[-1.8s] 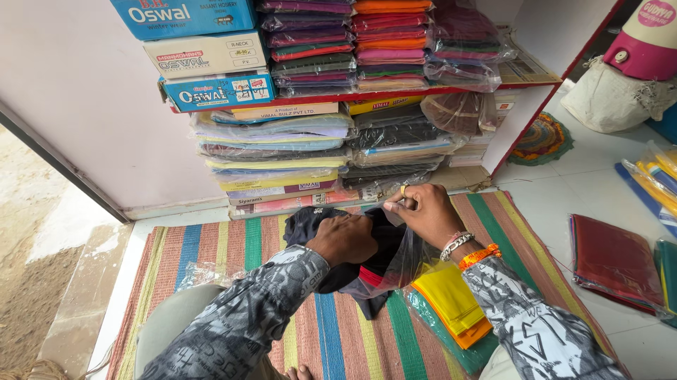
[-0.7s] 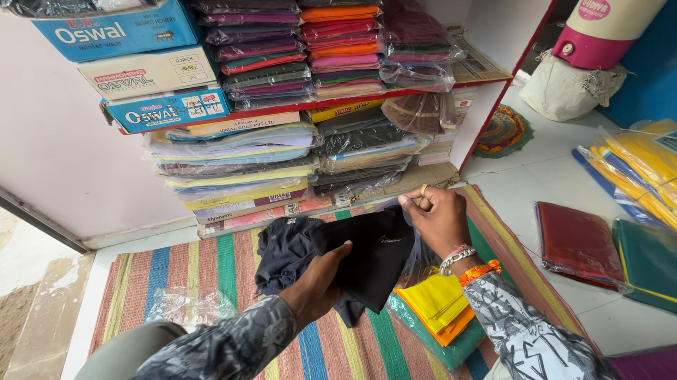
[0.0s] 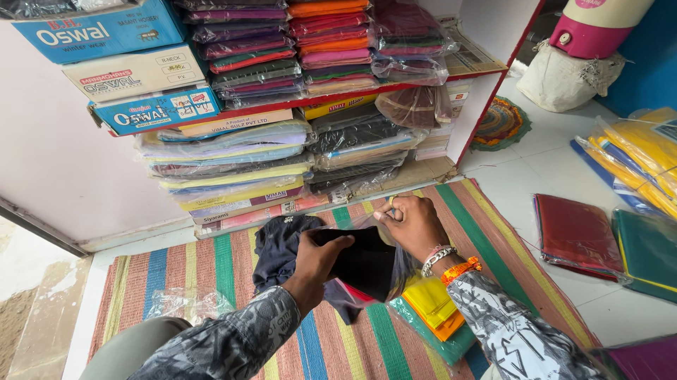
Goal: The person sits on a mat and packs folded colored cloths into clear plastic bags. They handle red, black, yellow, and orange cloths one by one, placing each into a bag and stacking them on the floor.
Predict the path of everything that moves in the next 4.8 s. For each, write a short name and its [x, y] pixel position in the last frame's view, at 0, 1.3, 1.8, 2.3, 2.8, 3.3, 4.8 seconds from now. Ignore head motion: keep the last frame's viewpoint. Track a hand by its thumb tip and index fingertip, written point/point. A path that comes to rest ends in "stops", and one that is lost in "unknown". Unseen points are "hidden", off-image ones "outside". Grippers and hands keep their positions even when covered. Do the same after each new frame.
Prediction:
clear plastic bag of red and dark cloths: [376, 269] [363, 267] [347, 267] [344, 270] [362, 266] [377, 259] [362, 272]
black folded cloth: [362, 259] [353, 253] [352, 260] [355, 255] [368, 259] [386, 247] [369, 243]
left hand: [344, 239]/[328, 238] [334, 237]/[350, 241] [341, 239]/[360, 240] [343, 237]/[360, 242] [354, 274]/[363, 247] [375, 275]/[378, 246] [334, 251]/[335, 258]
right hand: [377, 216]/[382, 215] [366, 222]/[371, 222] [356, 227]/[359, 223] [358, 223]/[363, 219] [372, 216]/[376, 214] [373, 216]/[375, 211] [390, 242]/[393, 242]

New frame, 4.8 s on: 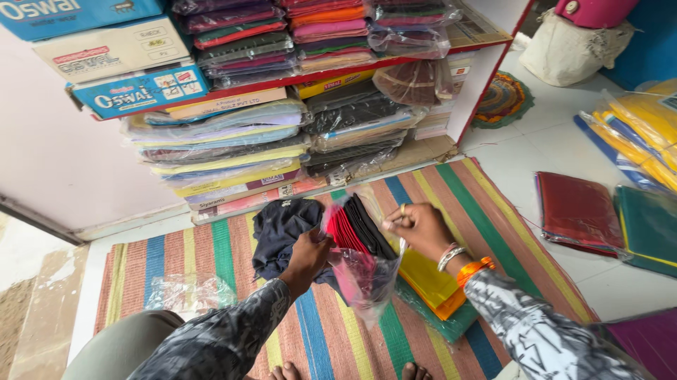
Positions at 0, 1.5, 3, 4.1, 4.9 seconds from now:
clear plastic bag of red and dark cloths: [360, 256] [334, 275] [328, 273] [324, 270] [315, 265]
black folded cloth: [367, 227] [343, 263] [339, 258] [332, 261] [326, 251]
left hand: [331, 236]/[332, 243] [336, 283]/[313, 250] [326, 275]/[310, 260] [325, 269]/[299, 246] [337, 266]/[316, 264]
right hand: [389, 225]/[392, 225] [343, 285]/[364, 244] [340, 286]/[357, 246] [346, 267]/[353, 269] [344, 261]/[349, 266]

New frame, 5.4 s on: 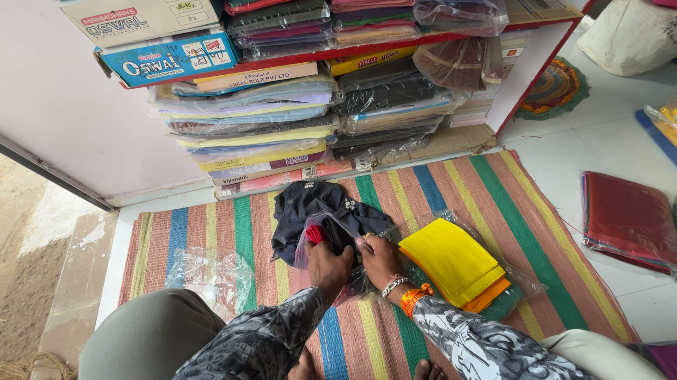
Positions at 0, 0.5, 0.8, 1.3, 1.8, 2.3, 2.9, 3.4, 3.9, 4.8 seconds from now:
clear plastic bag of red and dark cloths: [334, 247] [358, 218] [363, 234] [354, 255] stops
yellow folded cloth: [450, 261] [450, 261] [450, 261] [450, 261] [451, 257] [451, 257] [453, 252] [457, 256] [457, 251] [439, 189]
left hand: [349, 248]/[332, 253] [353, 222]/[349, 225] [345, 258]/[340, 252] [355, 222]/[351, 213] [435, 266]/[438, 258] [412, 262]/[414, 257] [403, 275]/[396, 272] [404, 264]/[398, 257] [389, 251]/[386, 249] [412, 165]/[389, 150]
right hand: [358, 239]/[365, 249] [364, 217]/[364, 210] [358, 256]/[361, 244] [422, 267]/[434, 257] [453, 289]/[480, 303] [453, 284]/[471, 295] [481, 273]/[483, 278] [421, 262]/[431, 246] [432, 256]/[435, 251] [483, 181]/[478, 164]

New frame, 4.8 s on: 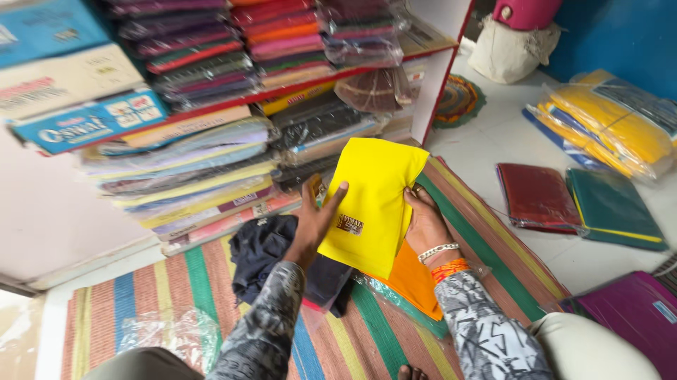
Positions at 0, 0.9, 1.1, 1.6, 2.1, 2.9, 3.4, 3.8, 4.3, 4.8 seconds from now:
yellow folded cloth: [372, 204] [304, 221] [319, 238] [330, 260] [325, 261] [320, 236] [328, 240] [328, 232] [338, 224] [304, 228]
left hand: [344, 187]/[323, 176] [270, 189]/[271, 185] [300, 222]/[281, 212] [323, 268]/[323, 199] [312, 232]/[315, 234] [316, 245]/[289, 193] [319, 275]/[314, 204] [318, 250]/[315, 204] [331, 247]/[314, 194] [319, 235]/[300, 201]
right hand: [406, 190]/[400, 176] [335, 216]/[329, 184] [337, 220]/[332, 198] [349, 250]/[337, 238] [389, 184]/[393, 178] [337, 238]/[336, 209] [345, 239]/[345, 202] [341, 237]/[351, 190] [347, 231]/[359, 185] [315, 258]/[326, 180]

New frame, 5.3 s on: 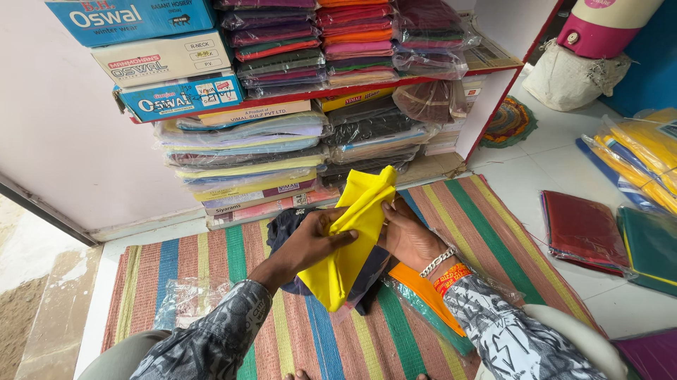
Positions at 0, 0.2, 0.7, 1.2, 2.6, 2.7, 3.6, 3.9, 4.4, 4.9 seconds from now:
clear plastic bag of red and dark cloths: [365, 274] [365, 274] [365, 274] [333, 235] [312, 192] [313, 193] [329, 200] [331, 199] [337, 199] [339, 202]
yellow folded cloth: [349, 234] [355, 234] [303, 266] [292, 303] [321, 282] [323, 280] [336, 277] [334, 271] [339, 274] [341, 273]
left hand: [356, 233]/[355, 214] [363, 239]/[350, 217] [298, 267]/[310, 255] [282, 305]/[298, 304] [316, 291]/[325, 272] [319, 289]/[329, 266] [324, 285]/[314, 259] [350, 286]/[351, 271] [370, 272]/[358, 251] [358, 267]/[347, 247]
right hand: [389, 207]/[379, 190] [384, 198]/[377, 186] [347, 263]/[350, 247] [342, 311]/[335, 278] [346, 284]/[338, 265] [348, 283]/[339, 264] [341, 298]/[338, 280] [349, 292]/[345, 283] [349, 292]/[360, 272] [351, 299]/[358, 273]

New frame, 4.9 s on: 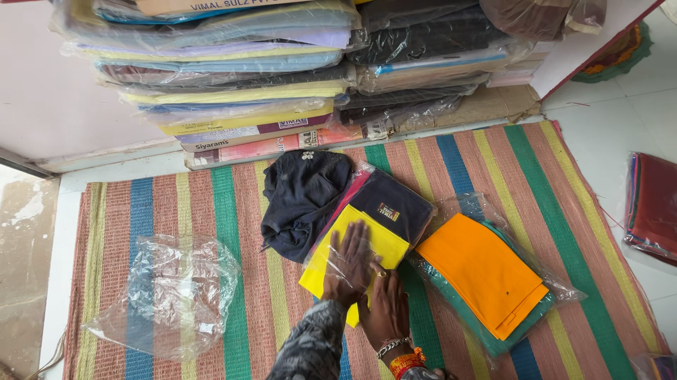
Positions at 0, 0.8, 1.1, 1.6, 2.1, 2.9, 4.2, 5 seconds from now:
clear plastic bag of red and dark cloths: [372, 224] [369, 225] [353, 246] [358, 272] [403, 261] [465, 282] [459, 275] [448, 276]
black folded cloth: hidden hidden hidden [362, 284] [414, 272] [436, 273] [445, 279] [452, 289]
yellow folded cloth: [351, 260] [348, 258] [340, 243] [364, 238] [419, 218] [474, 257] [481, 255] [471, 248]
left hand: [375, 255]/[363, 225] [324, 267]/[333, 262] [335, 231]/[348, 224] [357, 203]/[371, 198] [412, 193]/[436, 196] [403, 231]/[379, 195] [415, 269]/[457, 255] [419, 260]/[421, 254]
right hand: [363, 297]/[374, 263] [354, 258]/[357, 258] [366, 219]/[370, 217] [387, 203]/[402, 198] [450, 171]/[439, 176] [503, 159]/[473, 164] [514, 171]/[497, 188] [484, 192]/[464, 203]

